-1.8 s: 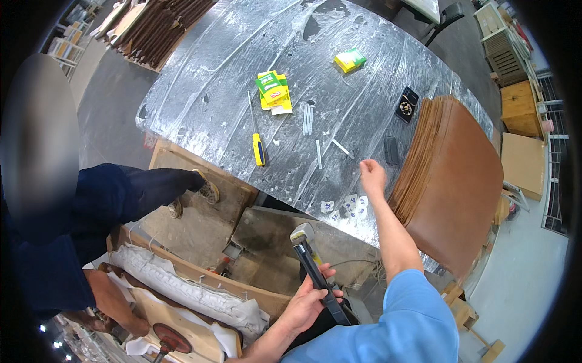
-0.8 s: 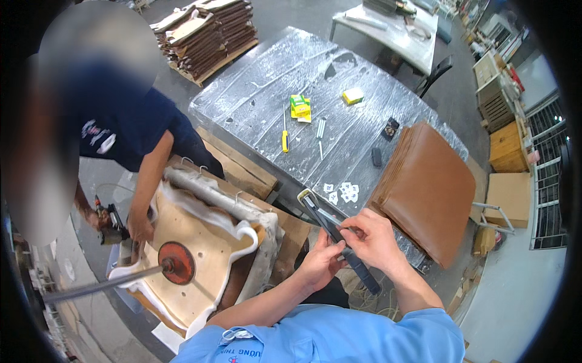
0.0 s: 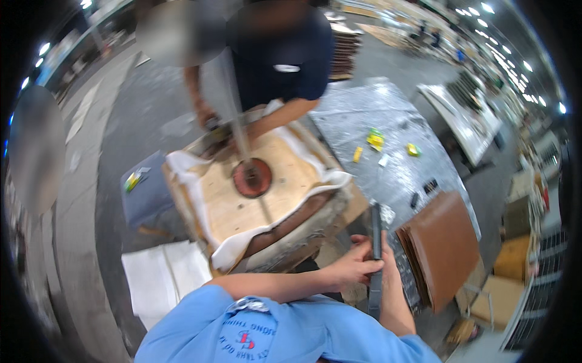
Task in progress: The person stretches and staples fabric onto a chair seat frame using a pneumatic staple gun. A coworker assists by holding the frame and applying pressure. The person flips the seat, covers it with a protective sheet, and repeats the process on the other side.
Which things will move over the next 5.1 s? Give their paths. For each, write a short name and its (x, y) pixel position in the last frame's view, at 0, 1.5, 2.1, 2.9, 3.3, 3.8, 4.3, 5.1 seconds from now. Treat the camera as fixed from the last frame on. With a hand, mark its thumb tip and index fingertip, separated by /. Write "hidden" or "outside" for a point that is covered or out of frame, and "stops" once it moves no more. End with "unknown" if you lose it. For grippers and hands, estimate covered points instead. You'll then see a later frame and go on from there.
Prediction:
grey pneumatic staple gun: (376, 250) (389, 203) (367, 257) (309, 235) (291, 217) (304, 209) (307, 207) (344, 211)
left hand: (381, 264)/(388, 246) (373, 230)/(375, 216) (265, 269)/(271, 269) (214, 252)/(208, 248) (226, 251)/(217, 242) (318, 284)/(319, 292) (324, 285)/(326, 291) (239, 260)/(240, 249)
right hand: (382, 228)/(360, 236) (381, 214)/(382, 202) (358, 267)/(357, 256) (298, 237)/(296, 228) (280, 213)/(285, 212) (295, 204)/(298, 200) (297, 204)/(299, 201) (334, 213)/(334, 206)

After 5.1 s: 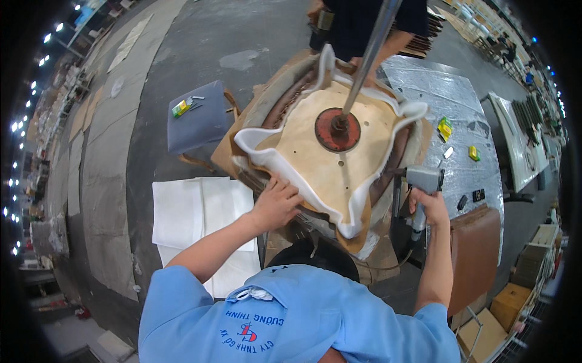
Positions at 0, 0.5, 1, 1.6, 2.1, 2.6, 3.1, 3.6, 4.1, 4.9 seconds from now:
grey pneumatic staple gun: (418, 191) (392, 177) (384, 162) (384, 164) (384, 164) (380, 165) (378, 169) (440, 229) (396, 239) (398, 213)
left hand: (296, 211)/(302, 199) (303, 213)/(305, 207) (307, 216)/(303, 211) (305, 214)/(296, 209) (330, 214)/(325, 209) (344, 216)/(340, 209) (356, 213)/(356, 206) (374, 210)/(371, 204) (372, 205)/(370, 200) (377, 201)/(373, 199)
right hand: (409, 190)/(409, 182) (378, 175)/(383, 174) (376, 161)/(383, 153) (353, 216)/(351, 210) (377, 214)/(375, 211) (388, 172)/(388, 163) (383, 167)/(384, 154) (432, 223)/(439, 211) (386, 236)/(389, 230) (386, 209)/(390, 213)

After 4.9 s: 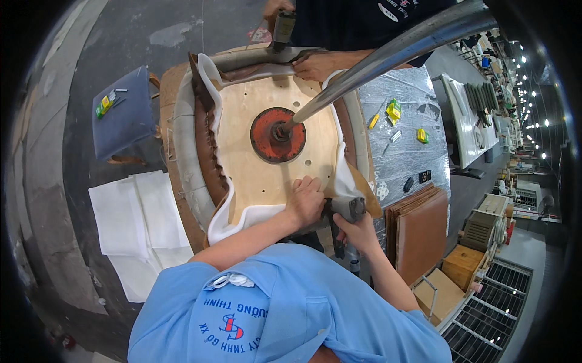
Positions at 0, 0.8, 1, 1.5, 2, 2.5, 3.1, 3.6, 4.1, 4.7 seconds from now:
grey pneumatic staple gun: (346, 219) (347, 212) (346, 210) (343, 227) (338, 223) (339, 219) (304, 227) (300, 222) (319, 241) (344, 212)
left hand: (323, 204)/(319, 202) (322, 198)/(318, 198) (322, 198)/(318, 198) (320, 190)/(313, 186) (264, 220)/(258, 212) (271, 214)/(263, 211) (278, 205)/(270, 209) (280, 204)/(273, 208) (301, 201)/(295, 195) (319, 199)/(315, 192)
right hand: (335, 217)/(338, 219) (335, 209)/(338, 206) (332, 208)/(336, 205) (328, 224)/(335, 217) (324, 225)/(333, 208) (325, 222)/(336, 207) (289, 227)/(293, 228) (284, 221)/(288, 221) (306, 234)/(311, 232) (331, 210)/(335, 208)

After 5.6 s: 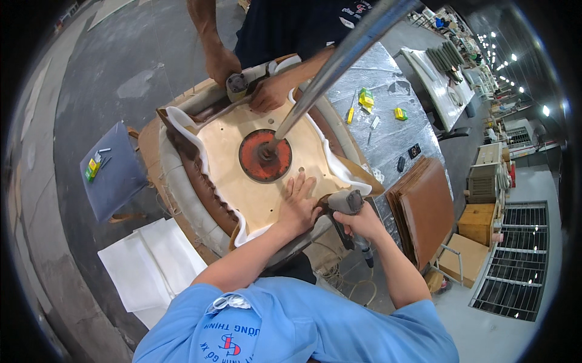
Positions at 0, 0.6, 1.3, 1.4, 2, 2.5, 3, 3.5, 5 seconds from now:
grey pneumatic staple gun: (346, 212) (339, 209) (337, 209) (340, 209) (335, 211) (334, 220) (334, 218) (329, 219) (324, 220)
left hand: (319, 210)/(312, 206) (318, 210)/(312, 206) (316, 209)/(310, 204) (315, 213)/(306, 207) (311, 212)/(306, 206) (308, 215)/(302, 211) (303, 219)/(296, 210) (298, 217)/(295, 214) (289, 206)/(293, 203)
right hand: (334, 214)/(336, 209) (328, 212)/(333, 208) (325, 213)/(330, 209) (326, 212)/(331, 209) (321, 215)/(327, 214) (320, 223)/(326, 220) (319, 222)/(325, 219) (315, 223)/(321, 221) (310, 224)/(315, 222)

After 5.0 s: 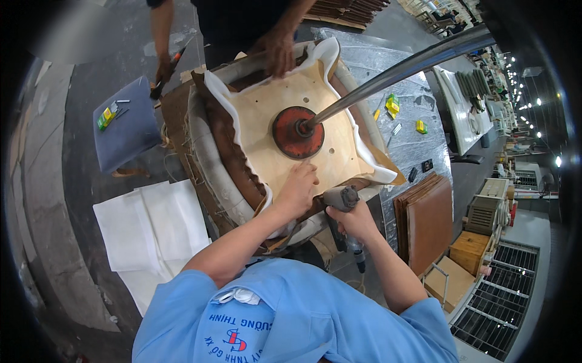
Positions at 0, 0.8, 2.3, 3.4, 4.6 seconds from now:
grey pneumatic staple gun: (342, 209) (358, 232) (392, 177) hidden (390, 176)
plywood chair seat with brown leather cover: (294, 143) (295, 137) (385, 126) (400, 111) (400, 111)
padded grey seat mold on board: (284, 154) (285, 148) (288, 143) (288, 150) (294, 146)
left hand: (310, 188)/(315, 186) (324, 241)/(333, 215) (304, 239)/(313, 213) (312, 220)/(309, 200) (298, 236)/(300, 225)
right hand: (328, 210)/(332, 210) (349, 225)/(352, 219) (390, 167)/(390, 168) (368, 140)/(368, 145) (365, 179)/(380, 163)

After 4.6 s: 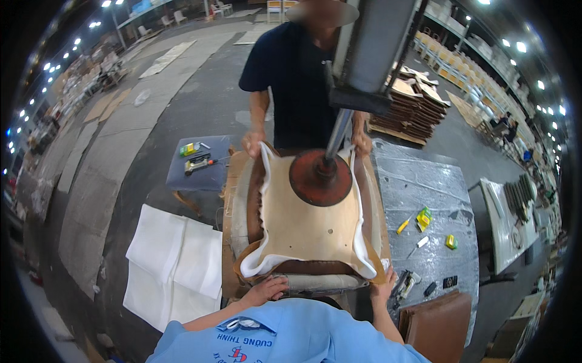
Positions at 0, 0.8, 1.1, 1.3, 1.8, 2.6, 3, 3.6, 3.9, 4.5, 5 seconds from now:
brown leather sheet: (439, 331) (439, 331) (439, 331) (439, 331) (439, 331) (438, 331) (437, 332) (441, 339) (438, 334) (439, 325) (460, 312)
left hand: (282, 295)/(288, 286) (323, 272)/(327, 265) (367, 280)/(372, 273) (367, 276)/(372, 266) (353, 275)/(359, 269) (353, 291)/(359, 284) (351, 290)/(355, 285) (340, 289)/(347, 283) (349, 289)/(357, 282) (365, 263)/(367, 241) (356, 277)/(363, 256)
right hand: (370, 276)/(389, 265) (372, 311)/(381, 309) (365, 329)/(368, 330) (379, 335)/(379, 337) (422, 319)/(425, 314) (423, 318)/(428, 312) (424, 316)/(429, 310) (430, 321)/(431, 323) (436, 324)/(435, 327) (463, 320)/(461, 320) (499, 304)/(497, 302)

